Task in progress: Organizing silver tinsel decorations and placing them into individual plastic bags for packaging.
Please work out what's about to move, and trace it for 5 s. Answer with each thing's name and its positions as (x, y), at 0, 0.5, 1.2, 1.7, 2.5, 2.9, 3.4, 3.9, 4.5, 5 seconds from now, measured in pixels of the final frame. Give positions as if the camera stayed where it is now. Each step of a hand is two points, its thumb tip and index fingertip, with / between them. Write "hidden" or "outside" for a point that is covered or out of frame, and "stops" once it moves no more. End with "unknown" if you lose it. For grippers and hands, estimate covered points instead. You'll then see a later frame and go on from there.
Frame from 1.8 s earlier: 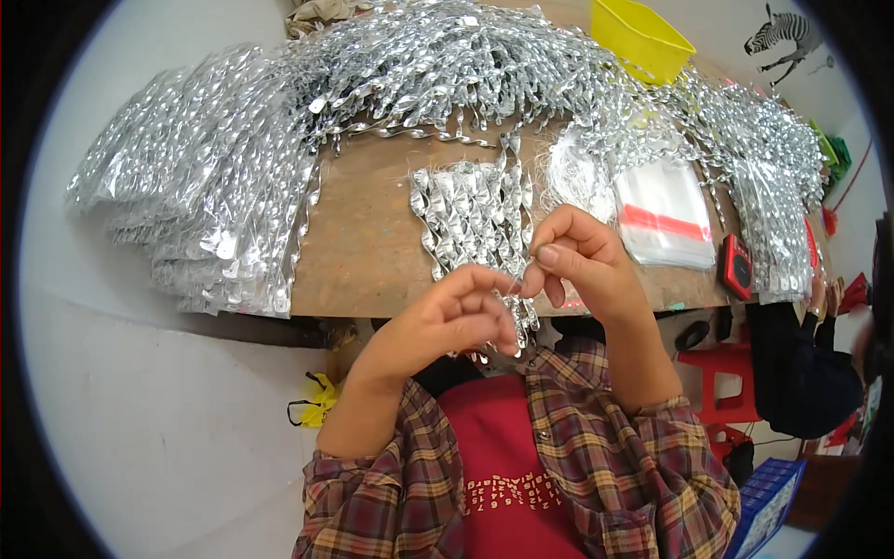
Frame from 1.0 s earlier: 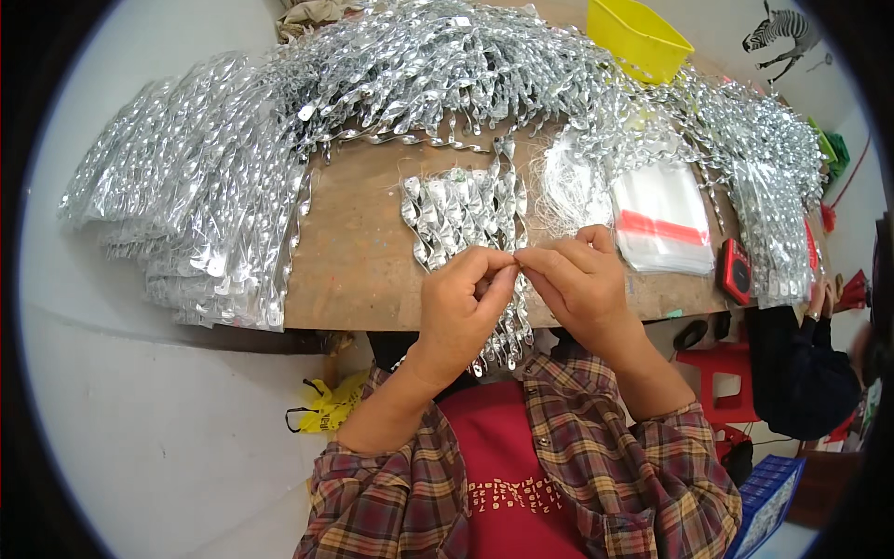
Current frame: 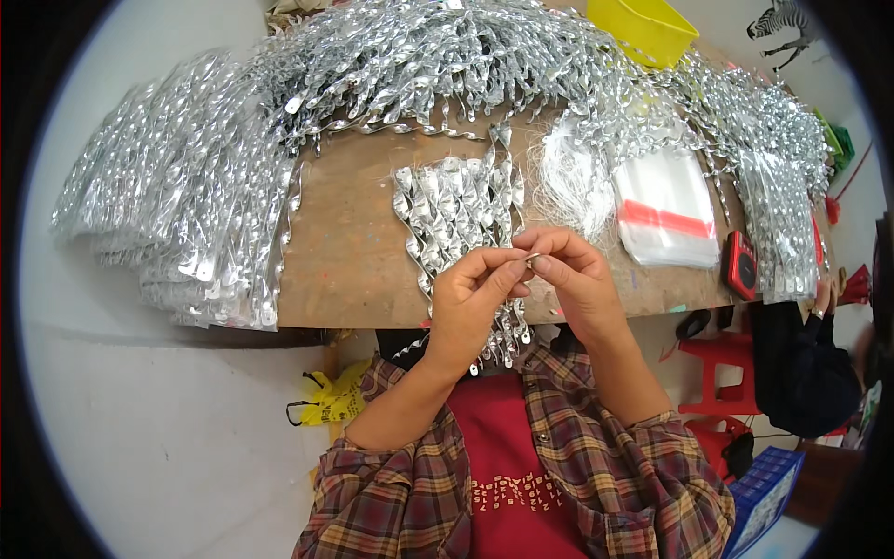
thin white string: (531, 257) (543, 280) (539, 281) (537, 280) (538, 277) (528, 278) stops
left hand: (516, 263)/(523, 257) (531, 288)/(533, 289) (524, 288)/(528, 281) (522, 284)/(527, 277) (524, 294)/(527, 284) (512, 283)/(520, 274) (521, 292)/(524, 289) stops
right hand: (542, 260)/(538, 255) (555, 277)/(557, 269) (549, 282)/(546, 278) (547, 287)/(543, 279) (545, 278)/(544, 270) (539, 282)/(535, 279) (541, 284)/(537, 271) (532, 282)/(536, 276) (533, 286)/(533, 275) (537, 286)/(538, 282)

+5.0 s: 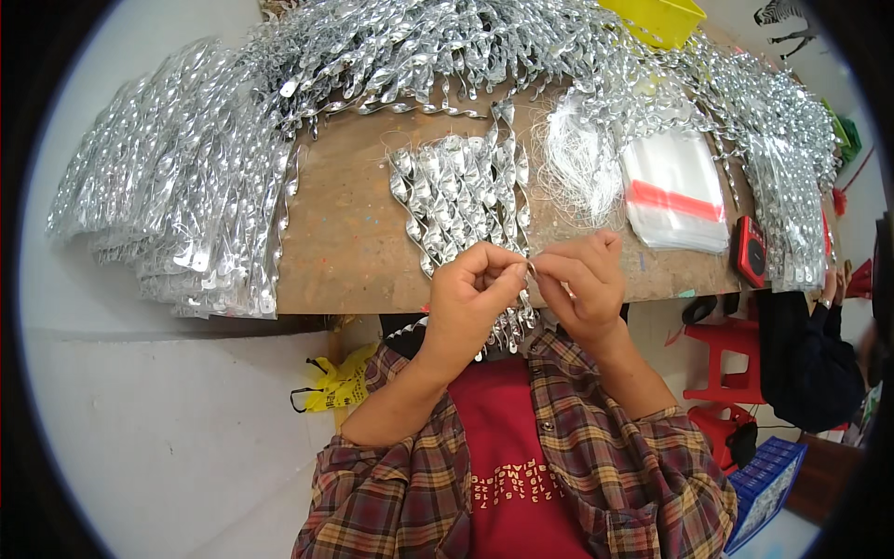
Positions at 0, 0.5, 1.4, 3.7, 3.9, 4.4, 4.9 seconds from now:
bundle of silver spiral strips: (458, 222) (458, 222) (458, 222) (454, 239) (426, 243) (396, 244) (374, 239)
thin white string: (531, 266) (539, 263) (560, 248) hidden hidden hidden hidden
left hand: (521, 271)/(522, 268) (516, 276)/(519, 271) (525, 312)/(541, 296) (401, 254)/(390, 221) (397, 248)/(382, 214) (360, 248)/(349, 221) (347, 232)/(343, 207)
right hand: (541, 269)/(542, 265) (558, 263)/(558, 247) (580, 204)/(581, 207) (506, 265)/(504, 214) (465, 264)/(457, 211) (444, 268)/(444, 206) (412, 292)/(399, 234)

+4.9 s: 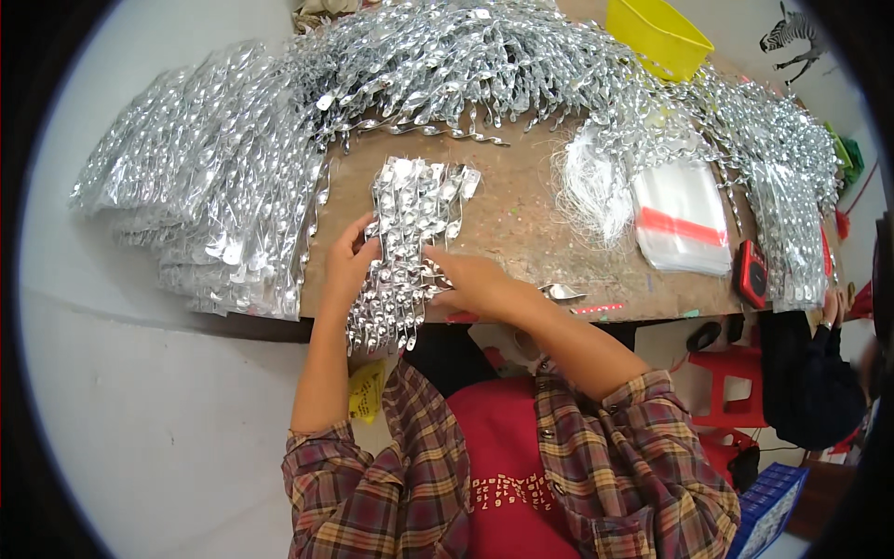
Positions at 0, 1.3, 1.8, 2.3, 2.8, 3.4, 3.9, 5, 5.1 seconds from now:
silver spiral strip: hidden (504, 177) (511, 163) (533, 268) (545, 270) (544, 271) stops
silver spiral strip: hidden (512, 199) (499, 249) stops
thin white string: hidden hidden (542, 195) (612, 215) (597, 233) (599, 228) (606, 230) stops
left hand: (375, 242)/(372, 219) (497, 205)/(496, 197) (501, 203)/(503, 195) (547, 279)/(540, 253) (555, 281)/(550, 248) (554, 284)/(551, 252) (554, 285)/(549, 251) (555, 289)/(552, 258) (556, 290)/(553, 258)
right hand: (436, 302)/(426, 248) (573, 226)/(572, 220) (542, 207)/(544, 207) (623, 211)/(620, 214) (614, 232)/(611, 225) (608, 237)/(603, 219) stops

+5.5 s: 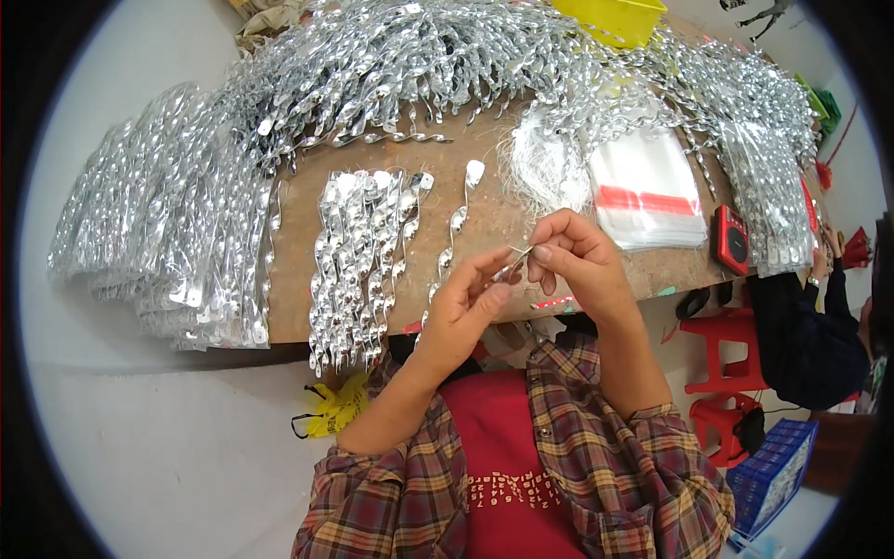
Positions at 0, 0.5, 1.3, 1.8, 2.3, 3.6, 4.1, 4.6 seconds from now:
silver spiral strip: (500, 275) (504, 267) (496, 266) (492, 266) (488, 264) hidden hidden (405, 359)
thin white string: (522, 252) (513, 257) (506, 256) (520, 252) (518, 259) (512, 276) (528, 265) (507, 274)
left hand: (505, 285)/(509, 255) (497, 250)/(506, 248) (502, 259)/(499, 254) (512, 266)/(513, 258) (488, 253)/(490, 242) (494, 291)/(506, 286) (493, 284)/(495, 280) (499, 285)/(500, 282)
right hand: (544, 247)/(537, 236) (532, 255)/(527, 247) (517, 259)/(510, 251) (527, 254)/(532, 254) (543, 245)/(542, 248) (528, 259)/(528, 257) (560, 240)/(559, 234) (522, 277)/(519, 274)

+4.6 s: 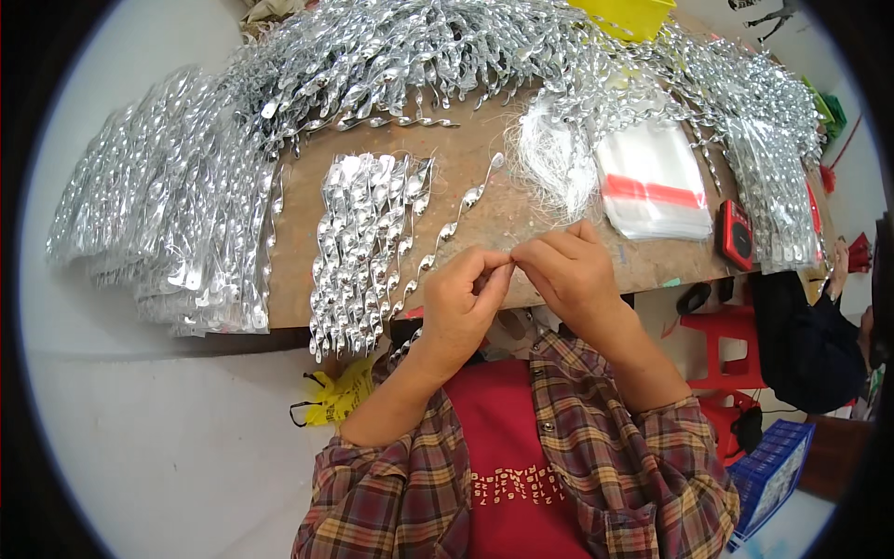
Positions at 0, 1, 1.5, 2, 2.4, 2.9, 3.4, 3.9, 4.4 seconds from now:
silver spiral strip: (407, 345) (403, 335) (403, 331) (403, 335) (404, 338) (399, 341) (399, 344) (488, 306) (354, 194)
thin white string: (511, 259) (508, 256) (499, 264) (516, 271) (513, 268) (524, 263) (511, 264) (549, 227) hidden
left hand: (503, 270)/(504, 267) (498, 264)/(501, 262) (495, 272)/(494, 270) (498, 272)/(503, 272) (504, 272)/(504, 272) (503, 275)/(505, 270) (502, 272)/(507, 267) (495, 315)/(504, 295) (357, 206)/(351, 195)
right hand: (527, 262)/(524, 258) (522, 265)/(521, 257) (513, 265)/(514, 257) (527, 270)/(522, 259) (524, 272)/(522, 264) (545, 257)/(543, 245) (522, 265)/(523, 258) (575, 171)/(572, 172) (468, 218)/(454, 215)

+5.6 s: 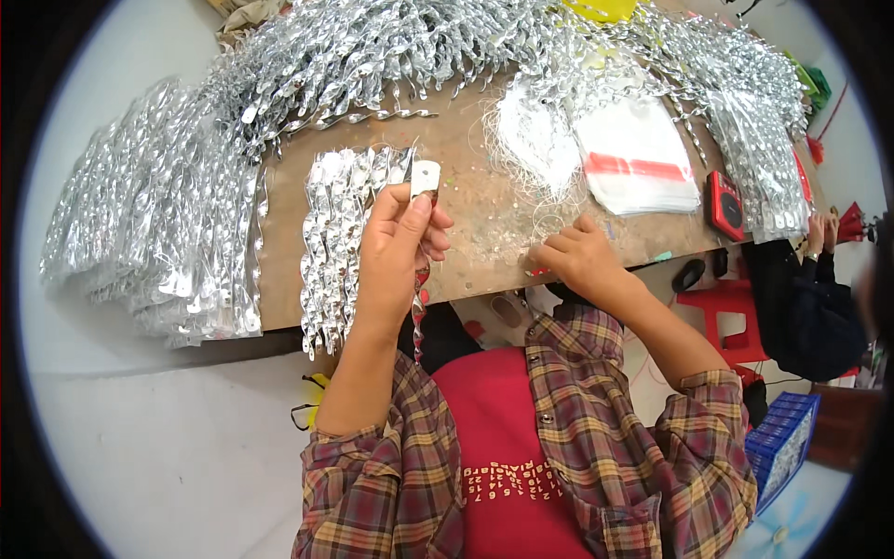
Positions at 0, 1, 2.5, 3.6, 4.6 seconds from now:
silver spiral strip: (420, 266) (473, 232) (472, 235) (466, 270) hidden
thin white string: hidden (509, 223) (496, 234) (513, 237) (498, 258)
left hand: (421, 197)/(430, 200) (498, 253)/(495, 232) (483, 235)/(482, 229) (474, 285)/(479, 255) (484, 274)/(493, 265)
right hand: (547, 264)/(546, 257) (528, 222)/(533, 208) (511, 231)/(497, 227) (560, 196)/(552, 195) (515, 242)/(510, 241)

